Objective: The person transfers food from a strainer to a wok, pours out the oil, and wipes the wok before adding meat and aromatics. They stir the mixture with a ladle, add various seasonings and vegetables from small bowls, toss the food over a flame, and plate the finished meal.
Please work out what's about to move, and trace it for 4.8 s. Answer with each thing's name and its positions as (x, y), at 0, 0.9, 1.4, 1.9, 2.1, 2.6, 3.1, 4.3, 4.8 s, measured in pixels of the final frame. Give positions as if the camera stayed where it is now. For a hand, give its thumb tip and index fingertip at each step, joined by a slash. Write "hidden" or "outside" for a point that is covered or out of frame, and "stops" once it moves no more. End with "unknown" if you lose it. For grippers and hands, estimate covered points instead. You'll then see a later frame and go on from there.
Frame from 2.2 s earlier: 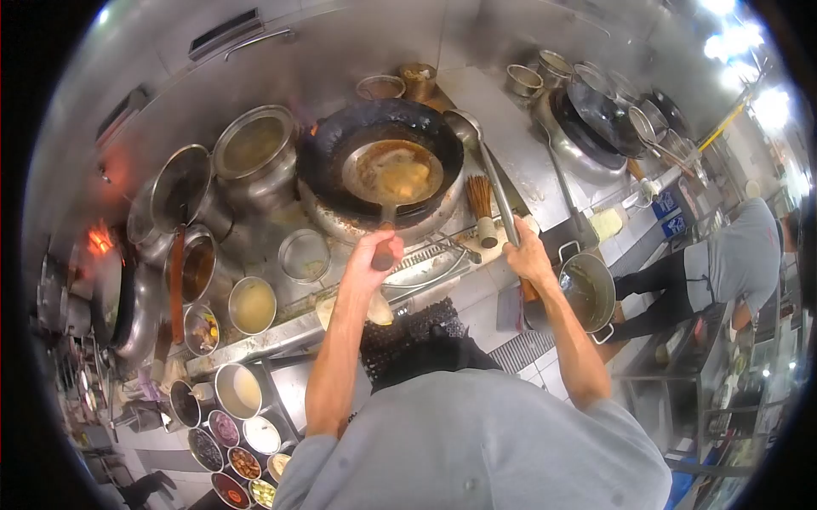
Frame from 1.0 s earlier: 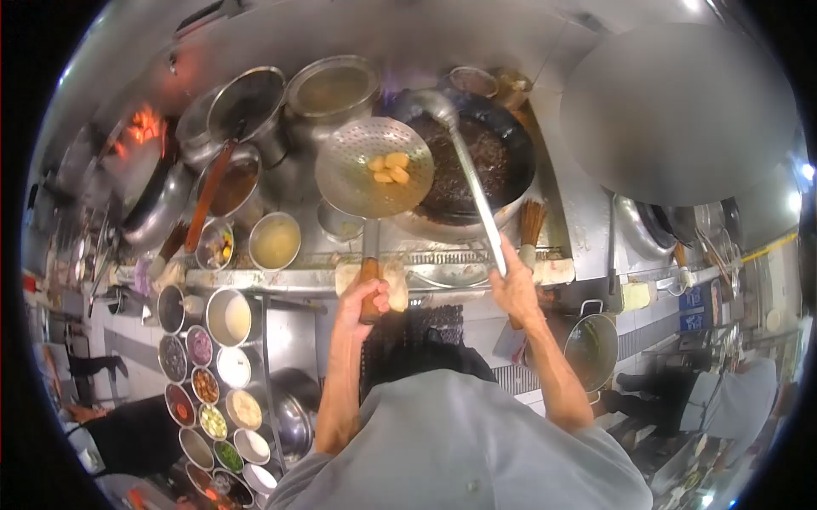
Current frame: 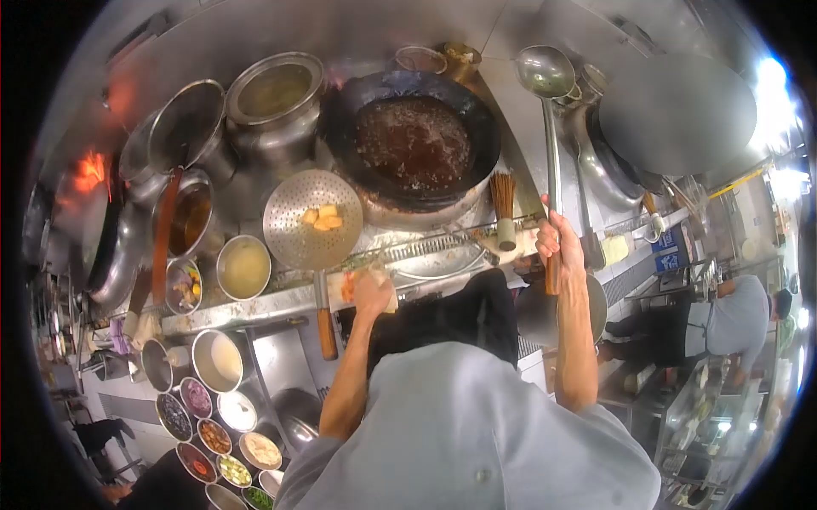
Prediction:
long steel ladle: (551, 153) (475, 54) (447, 39) outside outside outside outside outside (158, 0)
large black wok: (411, 140) (428, 123) (412, 122) (324, 99) (280, 92) (238, 91) (253, 76) (251, 29) (242, 34)
pale yellow cloth: (380, 283) (428, 206) (410, 211) (298, 190) (243, 179) (191, 171) (205, 156) (206, 113) (223, 121)
left hand: (395, 264)/(367, 250) (445, 177)/(443, 182) (419, 184)/(423, 185) (299, 165)/(303, 166) (242, 157)/(245, 155) (185, 153)/(192, 152) (196, 135)/(209, 135) (200, 94)/(210, 92) (215, 103)/(223, 97)
right hand: (554, 208)/(544, 193) (512, 81)/(505, 68) (506, 40)/(501, 38) outside outside outside outside outside outside

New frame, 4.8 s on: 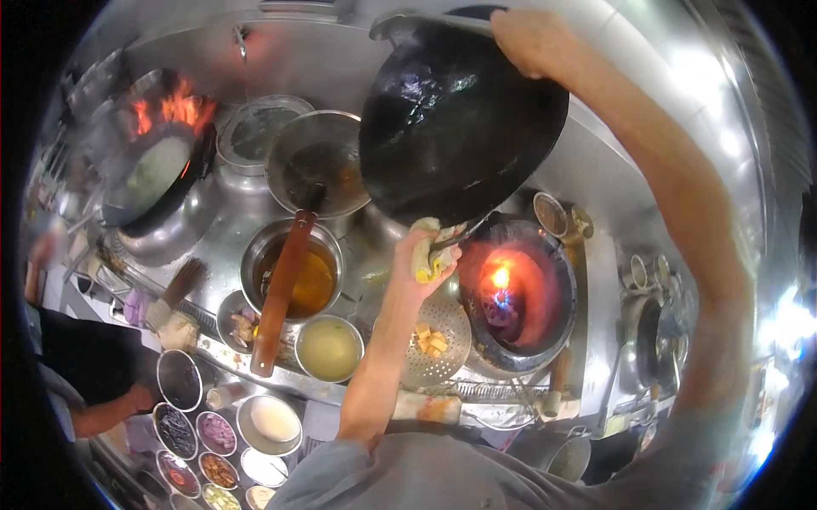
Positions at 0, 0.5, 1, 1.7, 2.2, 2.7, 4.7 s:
perforated steel strainer with wooden handle: (431, 344) (431, 344) (431, 344) (422, 330) (414, 335) stops
long steel ladle: (440, 19) (630, 267) (609, 337) (468, 383) (467, 419) outside (547, 509)
large black wok: (460, 125) (516, 276) (529, 301) stops
pale yellow cloth: (430, 250) (508, 368) (503, 386) (409, 469) outside outside hidden
golden fried food chunks: (430, 339) (430, 339) (430, 339) (426, 298) (420, 300) (127, 436) hidden
left hand: (432, 224)/(440, 221) (522, 353)/(522, 351) (518, 365)/(507, 369) (428, 466)/(420, 452) outside/(433, 504) outside unknown
right hand: (519, 49)/(511, 36) (621, 317)/(623, 315) (602, 404)/(598, 396) (487, 441)/(487, 426) (500, 469)/(483, 472) outside outside

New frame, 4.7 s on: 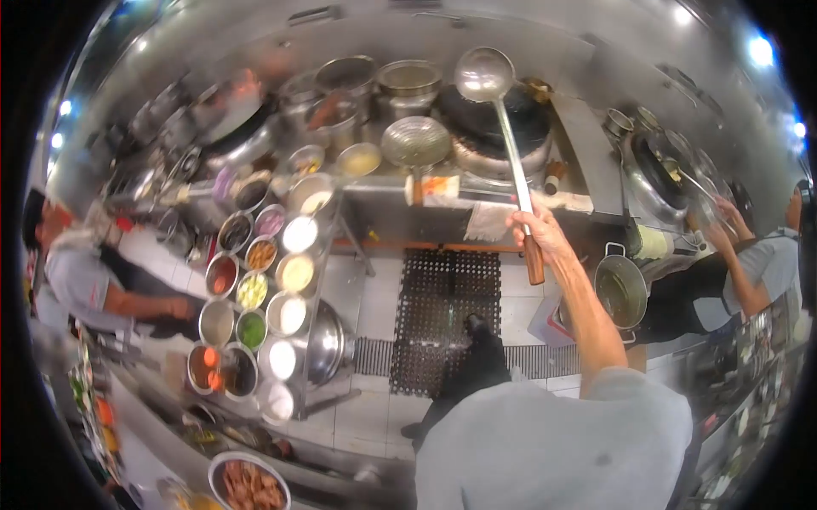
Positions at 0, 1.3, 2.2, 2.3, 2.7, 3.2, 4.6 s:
long steel ladle: (511, 147) (538, 120) (529, 127) (529, 127) (529, 127) (529, 127) (536, 136)
pale yellow cloth: hidden (434, 97) (230, 491) hidden hidden hidden hidden
small steel bowl: (249, 484) (462, 68) (206, 475) (222, 497) hidden hidden hidden
reddish meat pieces: (251, 487) (485, 125) (485, 125) (485, 125) (485, 125) (485, 125) (487, 118)
left hand: (265, 504)/(246, 502) (455, 75)/(454, 76) (235, 493)/(232, 504) (260, 504)/outside (221, 482)/(223, 486) (314, 260)/(312, 261) (517, 136)/(514, 135)
right hand: (509, 205)/(508, 190) (565, 141)/(561, 129) (239, 261)/(240, 259) (238, 259)/(238, 258) (229, 251)/(231, 252) (417, 87)/(417, 85) (565, 148)/(563, 143)

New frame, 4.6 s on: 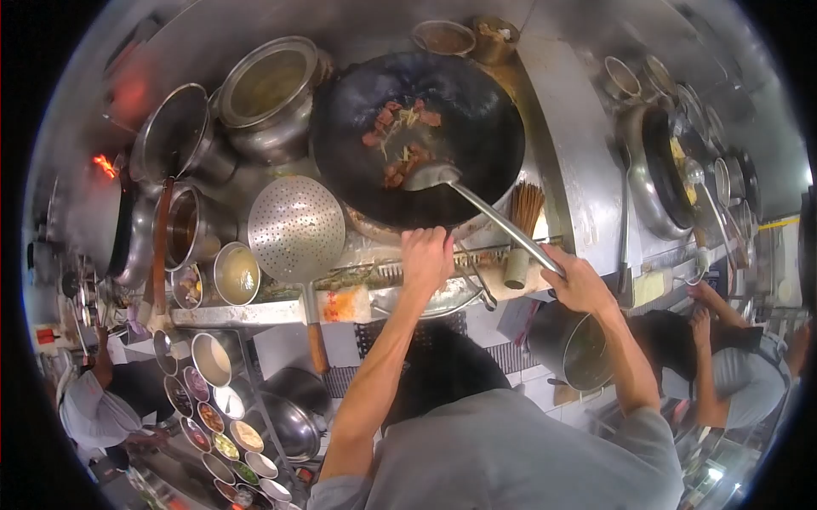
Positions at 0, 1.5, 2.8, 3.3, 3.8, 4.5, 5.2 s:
long steel ladle: (492, 213) (472, 164) (472, 164) (472, 164) (472, 164) (461, 207) (492, 222)
reddish meat pieces: (402, 143) (410, 154) (410, 154) (410, 154) (410, 154) (396, 160) (421, 146)
translucent squeeze bottle: (181, 348) (181, 348) (181, 348) (181, 348) (181, 348) (179, 352) (213, 316)
left hand: (453, 232)/(445, 235) (272, 499)/(270, 497) (206, 488)/(213, 499) (355, 380)/(342, 365) (230, 376)/(231, 374) (156, 329)/(147, 329) (184, 336)/(177, 305)
right hand: (545, 265)/(542, 240) (196, 431)/(194, 426) (166, 391)/(166, 390) (455, 331)/(459, 323) (488, 329)/(487, 316) (500, 276)/(496, 242) (532, 292)/(536, 258)

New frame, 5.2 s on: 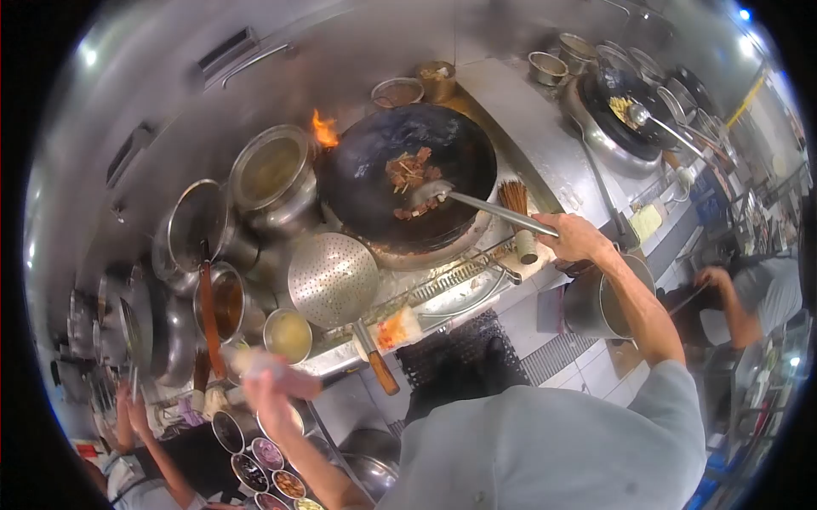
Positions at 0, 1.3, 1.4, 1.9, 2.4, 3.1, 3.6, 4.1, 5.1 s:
perforated steel strainer with wooden handle: (333, 282) (333, 282) (333, 282) (333, 282) (333, 282) (333, 282) (333, 282) (333, 282) (304, 285)
long steel ladle: (488, 208) (629, 330) (630, 330) (644, 335) (520, 230) (459, 192) (466, 187) (531, 178) (288, 201)
translucent squeeze bottle: (274, 374) (527, 289) (530, 294) (305, 398) (225, 452) hidden hidden hidden (244, 427)
left hand: (263, 359)/(250, 339) (577, 276)/(546, 261) (582, 278)/(549, 262) (318, 376)/(299, 388) (194, 426)/(189, 444) (469, 228)/(453, 220) (472, 205)/(466, 214) (421, 264)/(395, 261) (299, 380)/(298, 377)
right hand: (536, 236)/(528, 213) (634, 339)/(631, 337) (634, 340)/(630, 338) (646, 363)/(636, 354) (539, 282)/(522, 258) (485, 215)/(475, 204) (520, 205)/(503, 188) (573, 197)/(558, 176) (276, 222)/(275, 225)

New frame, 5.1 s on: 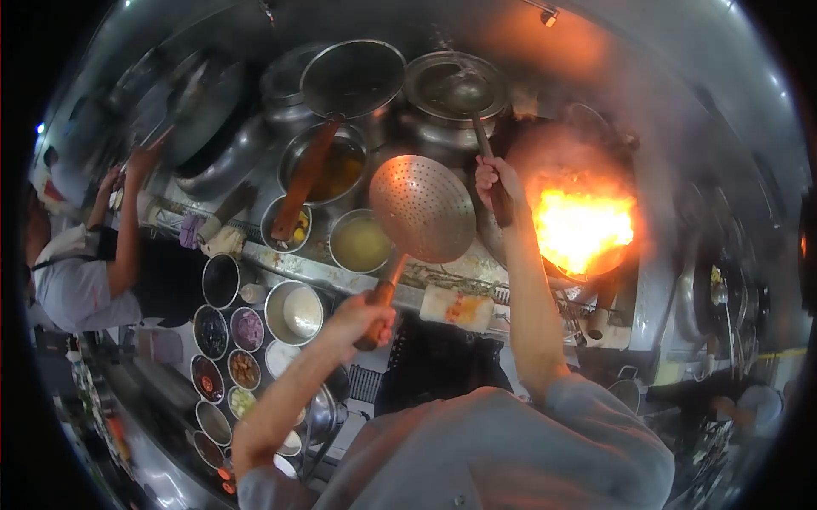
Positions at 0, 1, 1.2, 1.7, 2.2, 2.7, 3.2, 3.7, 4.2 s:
perforated steel strainer with wooden handle: (421, 212) (404, 177) (421, 167) (408, 155) (450, 231) stops
long steel ladle: (481, 138) (479, 219) (463, 226) (496, 261) (557, 246) (259, 351) (235, 332) (236, 326) (382, 293)
dark sauce bottle with orange cap: hidden hidden hidden hidden hidden (215, 487) (211, 468) (213, 466) (172, 469)
left hand: (394, 308)/(389, 303) (395, 282)/(389, 271) (392, 273)/(388, 257) (406, 278)/(399, 252) (472, 329)/(472, 321) (233, 471)/(228, 475) (205, 450)/(202, 462) (209, 449)/(204, 460) (184, 444)/(166, 430)
right hand: (480, 152)/(475, 152) (477, 277)/(493, 247) (483, 299)/(489, 266) (531, 320)/(532, 285) (562, 320)/(559, 295) (324, 402)/(310, 375) (263, 368)/(260, 343) (262, 366)/(260, 344) (426, 384)/(407, 353)

